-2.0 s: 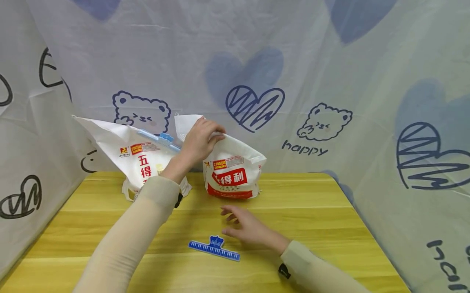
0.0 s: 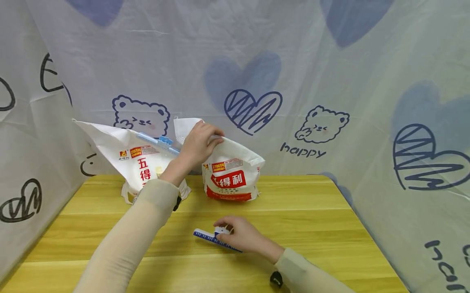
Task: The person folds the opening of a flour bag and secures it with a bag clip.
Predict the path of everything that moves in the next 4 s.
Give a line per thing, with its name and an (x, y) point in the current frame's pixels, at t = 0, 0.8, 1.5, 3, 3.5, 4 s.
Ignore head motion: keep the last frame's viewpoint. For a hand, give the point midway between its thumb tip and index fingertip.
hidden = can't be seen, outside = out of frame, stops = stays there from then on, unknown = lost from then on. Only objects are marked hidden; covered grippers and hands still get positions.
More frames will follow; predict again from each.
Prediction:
dark blue piano-key bag clip: (217, 239) (226, 199) (245, 167) (244, 149) (241, 151) (241, 151)
right hand: (215, 227) (230, 196) (248, 166) (248, 147) (244, 150) (243, 149)

